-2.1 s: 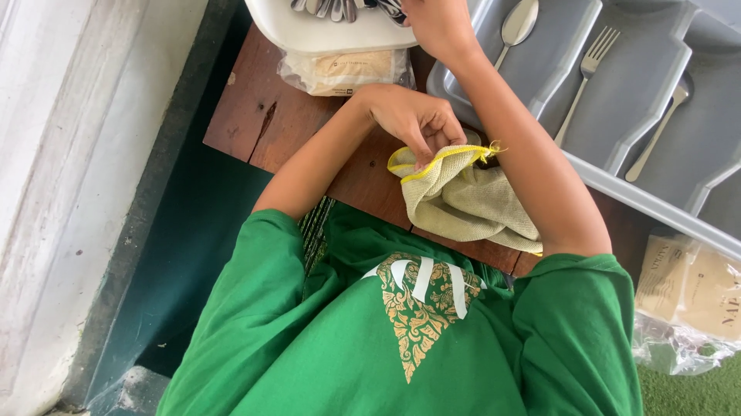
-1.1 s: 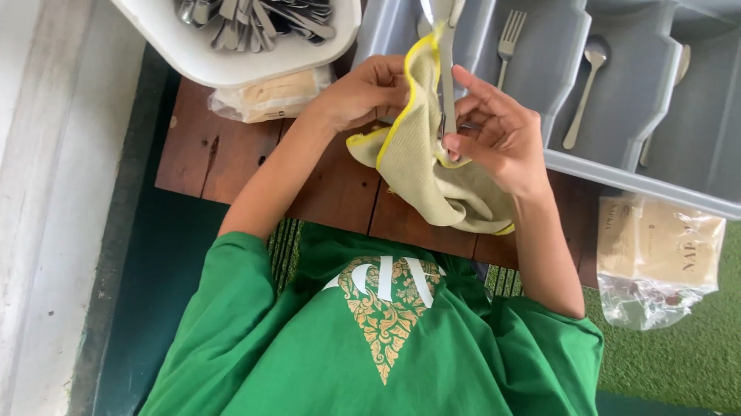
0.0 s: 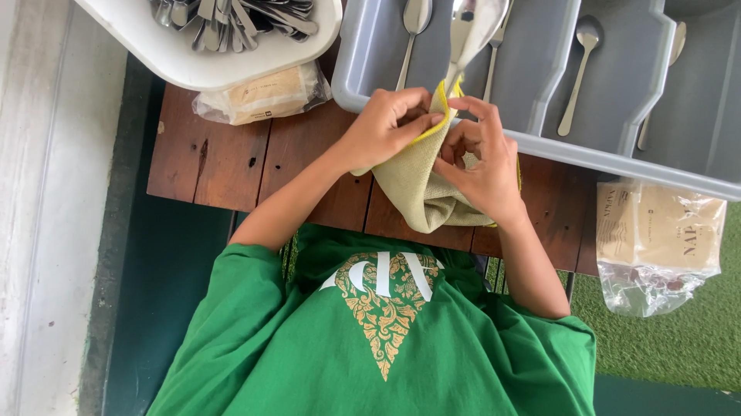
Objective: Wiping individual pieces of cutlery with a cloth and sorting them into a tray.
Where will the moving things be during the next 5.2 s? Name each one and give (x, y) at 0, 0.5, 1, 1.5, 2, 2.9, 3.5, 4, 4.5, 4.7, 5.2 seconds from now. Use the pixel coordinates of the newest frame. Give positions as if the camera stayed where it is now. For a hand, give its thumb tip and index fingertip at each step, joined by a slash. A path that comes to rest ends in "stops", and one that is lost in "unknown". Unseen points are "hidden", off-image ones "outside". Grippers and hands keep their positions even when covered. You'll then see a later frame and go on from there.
beige cloth with yellow trim: (424, 171) (428, 164) (437, 168) (533, 170) (458, 153) (473, 132) (471, 127) (475, 126) (473, 125) (474, 133) (478, 134)
bunch of large steel spoons: (455, 72) (437, 54) (390, 27) (434, 50) (482, 82) (500, 85) (501, 69) (488, 74) (489, 76) hidden hidden
left hand: (446, 117)/(437, 130) (433, 117)/(438, 108) (385, 78)/(396, 59) (424, 108)/(433, 102) (448, 163)/(447, 148) (458, 173)/(441, 173) (453, 163)/(443, 166) (459, 167)/(436, 170) (456, 167)/(435, 170) (458, 184)/(446, 184) (467, 192)/(453, 192)
right hand: (429, 156)/(455, 99) (458, 182)/(468, 158) (485, 181)/(501, 190) (594, 124)/(584, 119) (469, 81)/(487, 107) (520, 81)/(515, 93) (512, 69)/(500, 79) (502, 71)/(493, 65) (501, 61)/(511, 46) (507, 63)/(509, 71) (484, 83)/(495, 82)

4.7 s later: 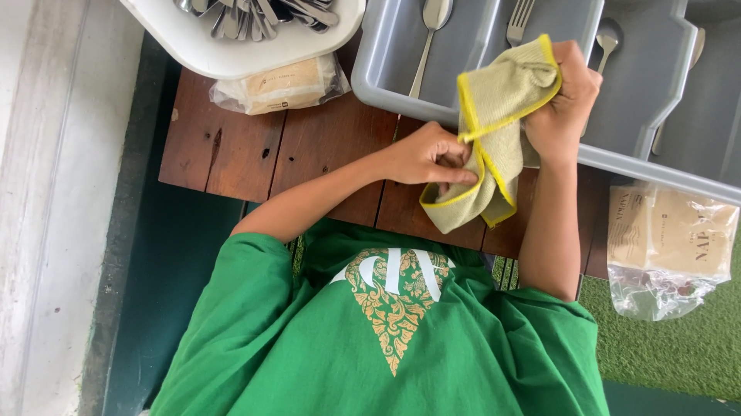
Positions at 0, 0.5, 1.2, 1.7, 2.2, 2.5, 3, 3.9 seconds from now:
beige cloth with yellow trim: (492, 133) (495, 135) (498, 134) (497, 131) (496, 132) (485, 134) (506, 122) (488, 131)
bunch of large steel spoons: hidden hidden hidden hidden hidden (491, 75) (540, 64) (511, 61)
left hand: (473, 184)/(461, 183) (482, 192)/(468, 192) (474, 178)/(460, 182) (472, 172)/(456, 175) (473, 175)/(453, 177) (469, 156)/(457, 160) (474, 157)/(460, 163) (466, 134)/(476, 137)
right hand: (528, 64)/(530, 73) (503, 84)/(515, 83) (531, 78)/(530, 88) (547, 80)/(543, 94) (549, 76)/(545, 94) (494, 96)/(495, 94) (534, 81)/(531, 99) (485, 99)/(500, 110)

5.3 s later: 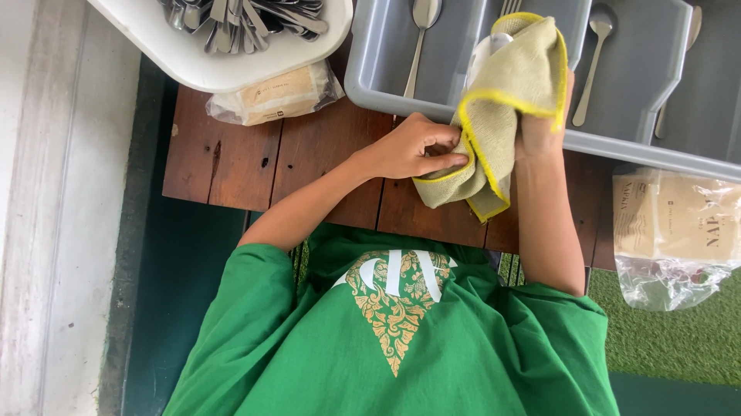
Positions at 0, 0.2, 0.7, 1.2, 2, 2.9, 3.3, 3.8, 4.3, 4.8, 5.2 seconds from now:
beige cloth with yellow trim: (498, 110) (488, 119) (491, 121) (494, 122) (498, 123) (490, 132) (485, 129) (511, 118) (487, 123) (493, 120) (484, 128)
bunch of large steel spoons: (480, 79) (480, 81) (479, 82) (481, 86) (479, 88) (469, 117) (478, 94) (504, 101) (484, 52) (497, 50) (476, 61)
left hand: (467, 159)/(453, 159) (464, 163)/(444, 168) (464, 164)/(439, 168) (466, 163)/(442, 167) (465, 158)/(452, 163) (450, 177)/(460, 181) (459, 163)/(456, 168) (463, 162)/(442, 167) (456, 126)/(440, 144) (461, 131)/(457, 139) (461, 136)/(448, 149)
right hand: (497, 83)/(503, 101) (493, 84)/(499, 101) (505, 79)/(511, 94) (511, 72)/(517, 85) (513, 75)/(520, 85) (515, 72)/(524, 87) (497, 74)/(514, 69) (553, 51)/(553, 40) (521, 67)/(519, 63) (516, 72)/(514, 75) (502, 80)/(501, 87)

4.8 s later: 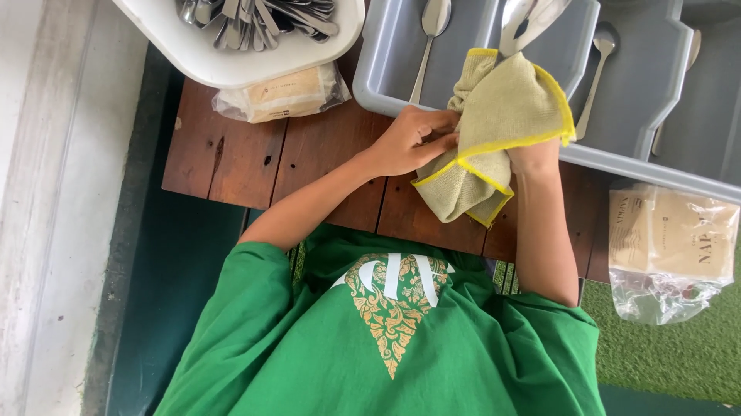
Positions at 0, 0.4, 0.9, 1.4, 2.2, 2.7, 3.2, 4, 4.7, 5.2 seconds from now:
beige cloth with yellow trim: (498, 127) (489, 135) (486, 135) (483, 140) (471, 140) (483, 138) (507, 125) (476, 130) (484, 122) (477, 123)
bunch of large steel spoons: (505, 58) (483, 68) (478, 94) (482, 97) (473, 105) (479, 94) (512, 83) (457, 53) (431, 49) (422, 46)
left hand: (466, 136)/(462, 144) (466, 142)/(452, 154) (469, 159)/(470, 156) (466, 157)/(475, 150) (462, 158)/(440, 160) (468, 145)/(470, 147) (475, 152)/(474, 155) (450, 99)/(453, 96) (440, 85)/(450, 85) (432, 89)/(441, 85)
right hand: (522, 81)/(520, 83) (508, 88)/(507, 95) (506, 95)/(508, 106) (521, 81)/(532, 115) (474, 103)/(502, 93) (489, 79)/(491, 80) (525, 73)/(524, 113) (480, 89)/(487, 114) (477, 107)/(486, 118) (467, 128)/(475, 132)

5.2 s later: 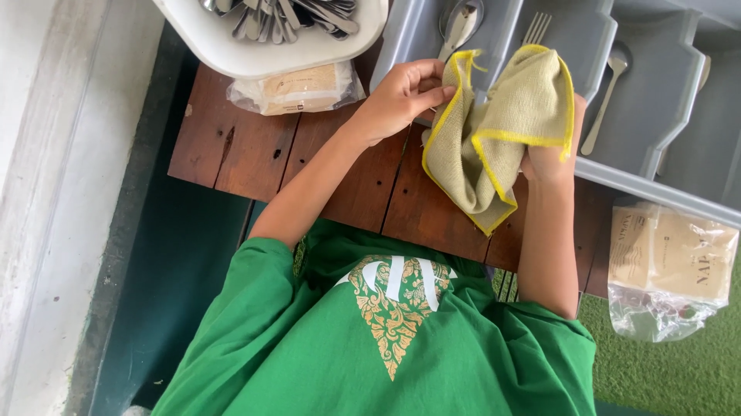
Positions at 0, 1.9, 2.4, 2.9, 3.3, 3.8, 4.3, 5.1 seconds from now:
beige cloth with yellow trim: (496, 129) (396, 166) (402, 171) (437, 160) (432, 157) (497, 150) (469, 157) (481, 156)
steel fork: hidden hidden (363, 62) (524, 50) (461, 33) (485, 58) (514, 71) (530, 91)
left hand: (455, 93)/(463, 89) (382, 117)/(389, 112) (374, 124)/(380, 121) (470, 130)/(479, 119) (455, 91)/(459, 86) (461, 112)/(467, 110) (476, 142)/(474, 147) (476, 174)/(445, 165)

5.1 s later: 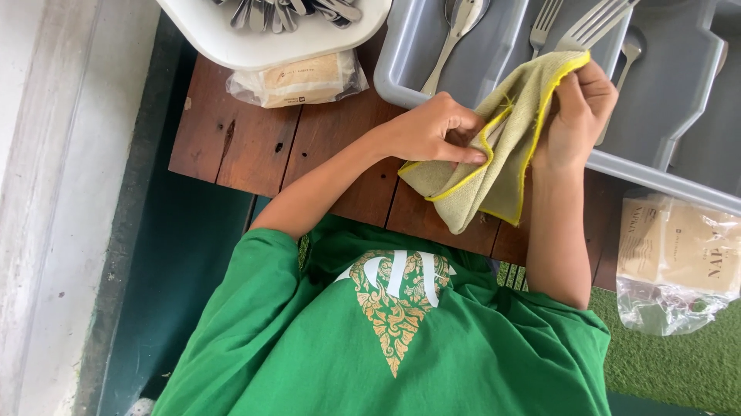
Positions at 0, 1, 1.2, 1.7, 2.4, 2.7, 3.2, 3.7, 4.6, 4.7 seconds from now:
beige cloth with yellow trim: (492, 144) (523, 130) (533, 140) (499, 135) (491, 134) (494, 132) (493, 135) (502, 132) (496, 138) (497, 138)
steel fork: (544, 75) (565, 105) (589, 100) (499, 141) (488, 157) (481, 158) (482, 163) (476, 166) (473, 172) (473, 172)
left hand: (486, 162)/(454, 154) (482, 125)/(493, 127) (472, 106)/(485, 105) (489, 124)/(501, 115) (498, 138)/(496, 137) (494, 142)/(479, 137) (495, 146)/(498, 142) (490, 159)/(481, 154) (488, 163)/(474, 158) (488, 163)/(474, 157)
right hand: (553, 72)/(552, 91) (631, 55)/(632, 61) (708, 78)/(710, 78) (549, 76)/(556, 60) (531, 76)/(539, 69) (526, 81)/(538, 73) (517, 79)/(538, 60) (542, 79)/(546, 72) (528, 94)/(530, 97) (544, 88)/(544, 104)

